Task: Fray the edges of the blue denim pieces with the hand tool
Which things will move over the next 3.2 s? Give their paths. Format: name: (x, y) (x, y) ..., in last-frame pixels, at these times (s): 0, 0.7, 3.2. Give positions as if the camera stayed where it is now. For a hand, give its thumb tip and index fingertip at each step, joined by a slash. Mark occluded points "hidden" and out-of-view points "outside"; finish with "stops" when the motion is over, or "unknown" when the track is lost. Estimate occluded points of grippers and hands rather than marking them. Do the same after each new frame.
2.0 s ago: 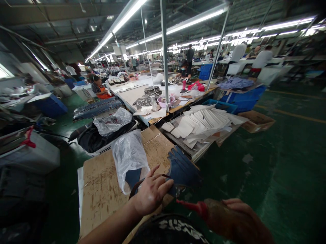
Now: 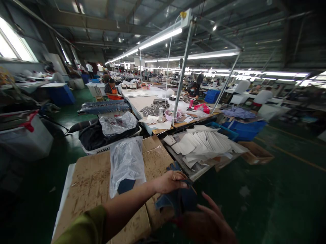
squeeze bottle with red nozzle: (198, 226) (187, 223) (167, 211)
blue denim piece: (179, 199) (184, 193) hidden
blue denim piece: (125, 187) (125, 187) (161, 191)
left hand: (190, 187)/(189, 192) (170, 182)/(174, 194) (148, 191)/(153, 183)
right hand: (203, 232)/(199, 209) (193, 217)/(192, 200) (168, 221)/(164, 201)

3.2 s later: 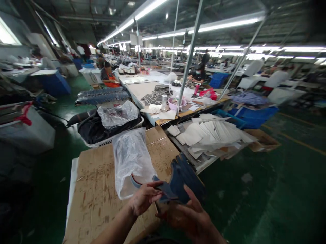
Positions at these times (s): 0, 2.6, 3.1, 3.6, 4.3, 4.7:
squeeze bottle with red nozzle: (181, 217) hidden outside outside outside outside
blue denim piece: (171, 190) outside (189, 217) (193, 232) (188, 231) (182, 227)
left hand: (158, 193)/(162, 183) outside (183, 232)/(192, 225) (183, 236)/(191, 228) outside/(190, 233) (179, 237)/(186, 229)

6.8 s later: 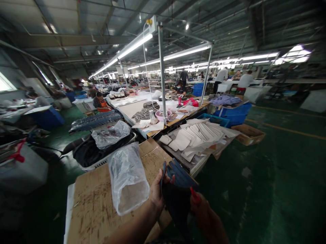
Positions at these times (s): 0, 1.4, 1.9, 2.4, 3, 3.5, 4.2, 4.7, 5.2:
squeeze bottle with red nozzle: (201, 211) (208, 204) (216, 227) (225, 232) (223, 225) (217, 228) (217, 223) (231, 226) (220, 236)
blue denim piece: (177, 202) (182, 187) (170, 190) (174, 206) (174, 209) (172, 210) (172, 210) (173, 198) (162, 200)
left hand: (163, 169)/(165, 173) (169, 176)/(169, 176) (163, 173)/(164, 172) (177, 195)/(178, 202) (179, 201)/(181, 210) (179, 201)/(181, 210) (182, 206)/(183, 212) (173, 201)/(179, 201) (168, 198)/(175, 196)
right hand: (207, 202)/(198, 197) (214, 202)/(207, 193) (214, 212)/(208, 211) (230, 239)/(231, 223) (228, 240)/(230, 227) (223, 240)/(222, 227) (223, 234)/(224, 223) (236, 230)/(235, 217) (229, 241)/(223, 226)

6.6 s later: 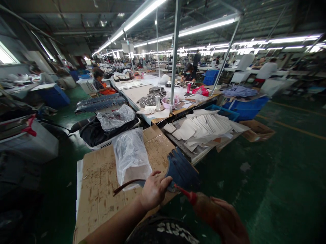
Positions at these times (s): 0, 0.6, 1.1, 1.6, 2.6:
squeeze bottle with red nozzle: (210, 211) (205, 211) (208, 206) (197, 201) (180, 194)
blue denim piece: (162, 184) (162, 181) (166, 179) (190, 174) (173, 173)
left hand: (165, 184)/(172, 181) (166, 180)/(172, 178) (168, 176)/(175, 175) (184, 170)/(188, 172) (181, 160)/(184, 160)
right hand: (215, 214)/(213, 205) (209, 212)/(208, 203) (216, 210)/(216, 203) unknown

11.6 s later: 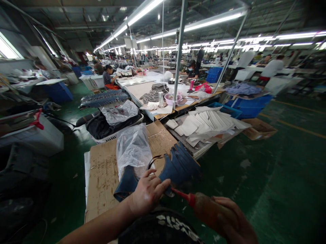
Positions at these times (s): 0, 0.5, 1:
squeeze bottle with red nozzle: (211, 211) (213, 212) (208, 220)
right hand: (219, 216)/(215, 205) (218, 215)/(215, 204) (217, 219)/(208, 208)

